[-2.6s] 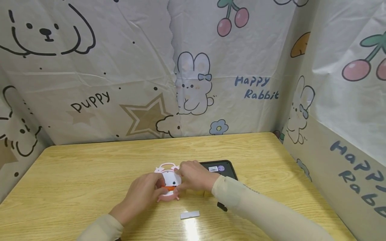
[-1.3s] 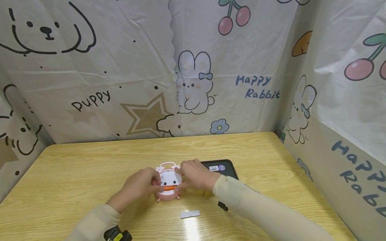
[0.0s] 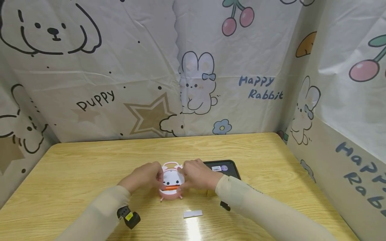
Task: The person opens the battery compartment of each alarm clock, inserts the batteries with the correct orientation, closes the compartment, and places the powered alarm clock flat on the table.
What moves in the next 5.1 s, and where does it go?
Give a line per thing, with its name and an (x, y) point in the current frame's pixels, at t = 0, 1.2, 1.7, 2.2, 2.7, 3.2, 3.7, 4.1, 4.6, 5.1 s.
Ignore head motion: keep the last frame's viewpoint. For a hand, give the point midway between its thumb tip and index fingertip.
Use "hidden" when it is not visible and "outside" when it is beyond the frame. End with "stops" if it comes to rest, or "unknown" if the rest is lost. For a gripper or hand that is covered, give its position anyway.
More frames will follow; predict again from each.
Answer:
left hand: (159, 183) (162, 183) (162, 182) (163, 182) (163, 183) (162, 184) (162, 172) (160, 171) (162, 177) (162, 177)

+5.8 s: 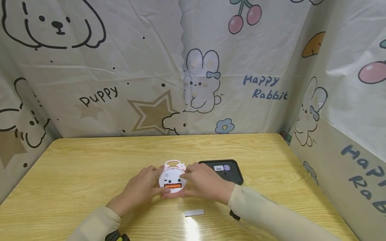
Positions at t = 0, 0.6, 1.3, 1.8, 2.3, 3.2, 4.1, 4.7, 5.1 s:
white battery cover: (194, 213) (194, 213) (194, 213) (192, 213) (191, 214) (190, 215) (190, 213) (191, 209) (187, 201)
right hand: (177, 184) (178, 196) (184, 213) (187, 214) (188, 214) (189, 212) (192, 207) (194, 202) (194, 194)

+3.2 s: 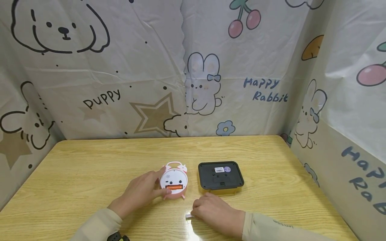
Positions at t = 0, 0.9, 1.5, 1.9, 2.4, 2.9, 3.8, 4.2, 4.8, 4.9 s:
white battery cover: (191, 216) (191, 215) (192, 211) (188, 202) (184, 192) (180, 181) hidden hidden hidden hidden
right hand: (190, 213) (193, 208) (195, 203) (195, 195) (193, 184) (186, 178) (176, 185) (173, 182) stops

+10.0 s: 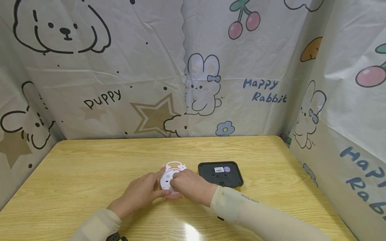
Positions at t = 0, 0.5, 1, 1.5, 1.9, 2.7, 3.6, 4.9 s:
left hand: (165, 176) (165, 177) (164, 178) (162, 177) (163, 176) (168, 175) (176, 175) (184, 177)
right hand: (174, 187) (172, 185) (174, 186) (177, 184) (181, 181) (185, 182) (193, 174) (197, 173)

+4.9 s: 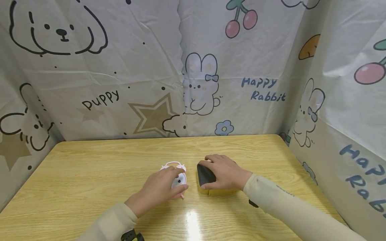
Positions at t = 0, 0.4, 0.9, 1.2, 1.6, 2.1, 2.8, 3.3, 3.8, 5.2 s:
yellow alarm clock with black back: (217, 177) (217, 177) (218, 177) (218, 177) (217, 176) (213, 175) (211, 173) (209, 172) (208, 171) (217, 171)
left hand: (182, 177) (182, 177) (184, 179) (184, 179) (185, 180) (186, 180) (185, 178) (185, 178) (184, 178) (192, 183)
right hand: (196, 173) (195, 175) (195, 178) (195, 177) (195, 176) (194, 170) (195, 165) (197, 163) (200, 163) (210, 163)

